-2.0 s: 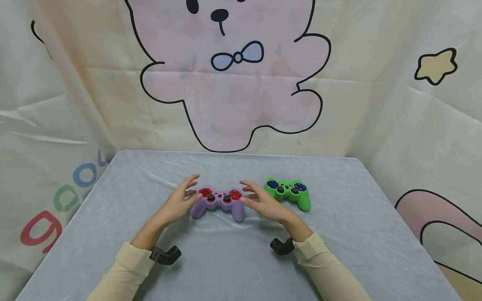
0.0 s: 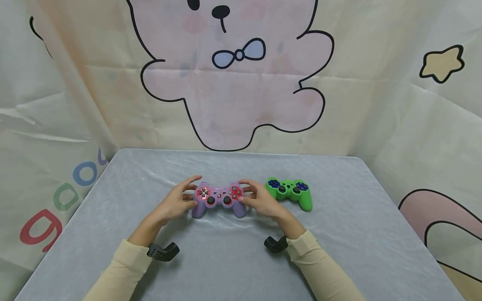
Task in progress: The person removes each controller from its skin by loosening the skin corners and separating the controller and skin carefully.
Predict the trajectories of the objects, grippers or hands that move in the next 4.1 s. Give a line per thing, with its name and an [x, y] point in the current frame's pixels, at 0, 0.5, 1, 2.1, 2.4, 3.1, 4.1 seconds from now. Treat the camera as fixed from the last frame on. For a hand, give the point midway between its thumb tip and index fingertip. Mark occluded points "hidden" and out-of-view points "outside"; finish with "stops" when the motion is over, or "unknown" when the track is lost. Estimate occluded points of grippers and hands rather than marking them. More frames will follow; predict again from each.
red game controller: [219, 196] [219, 197] [219, 198] [218, 201] [219, 203] [217, 204] [218, 208]
purple silicone controller skin: [219, 199] [219, 199] [219, 200] [218, 204] [219, 207] [217, 208] [218, 212]
left hand: [201, 191] [201, 191] [201, 188] [202, 186] [206, 190] [209, 191] [210, 199]
right hand: [241, 191] [241, 193] [241, 193] [238, 195] [239, 198] [237, 199] [236, 203]

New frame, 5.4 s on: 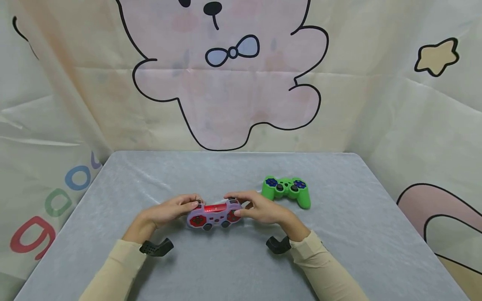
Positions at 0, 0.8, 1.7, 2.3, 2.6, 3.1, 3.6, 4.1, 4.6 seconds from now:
red game controller: [215, 212] [216, 211] [217, 206] stops
purple silicone controller skin: [215, 217] [216, 216] [217, 211] stops
left hand: [205, 208] [203, 204] [199, 206] [195, 205] [197, 198] [200, 196] [201, 201] stops
right hand: [232, 207] [232, 207] [234, 201] [236, 198] [236, 197] [235, 197] stops

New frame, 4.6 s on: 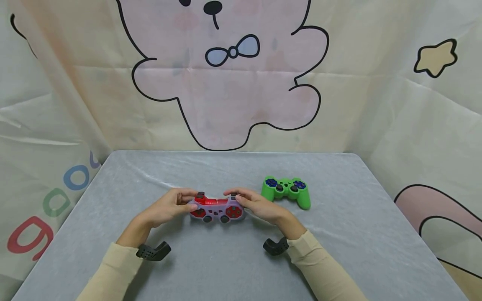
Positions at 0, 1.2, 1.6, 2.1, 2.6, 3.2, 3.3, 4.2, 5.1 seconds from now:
purple silicone controller skin: [216, 211] [216, 215] [216, 216] [216, 219] [215, 220] [215, 220] [215, 220] [216, 210] [217, 204]
right hand: [232, 196] [230, 199] [231, 205] [235, 212] [236, 213] [237, 212] [237, 211] [240, 203] [240, 199]

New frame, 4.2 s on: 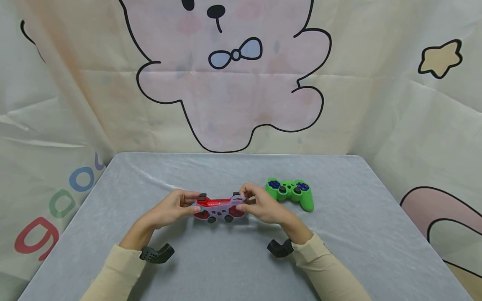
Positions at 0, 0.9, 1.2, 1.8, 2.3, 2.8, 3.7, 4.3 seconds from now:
red game controller: [218, 206] [219, 200] stops
purple silicone controller skin: [219, 212] [219, 205] [219, 205] [219, 201] stops
right hand: [243, 205] [243, 200] [243, 198] stops

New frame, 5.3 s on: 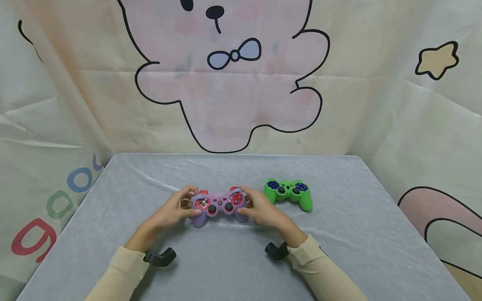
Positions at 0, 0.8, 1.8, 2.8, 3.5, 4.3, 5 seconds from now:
left hand: [202, 205] [201, 208] [201, 210] [201, 208] [203, 202] [211, 204] [214, 207]

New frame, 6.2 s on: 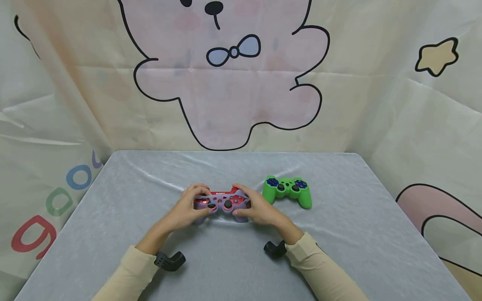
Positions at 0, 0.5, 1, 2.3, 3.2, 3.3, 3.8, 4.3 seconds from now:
left hand: [214, 206] [209, 203] [210, 206] [211, 205] [209, 203] [208, 202] [205, 201] [203, 199]
right hand: [235, 198] [236, 199] [233, 201] [231, 209] [243, 202] stops

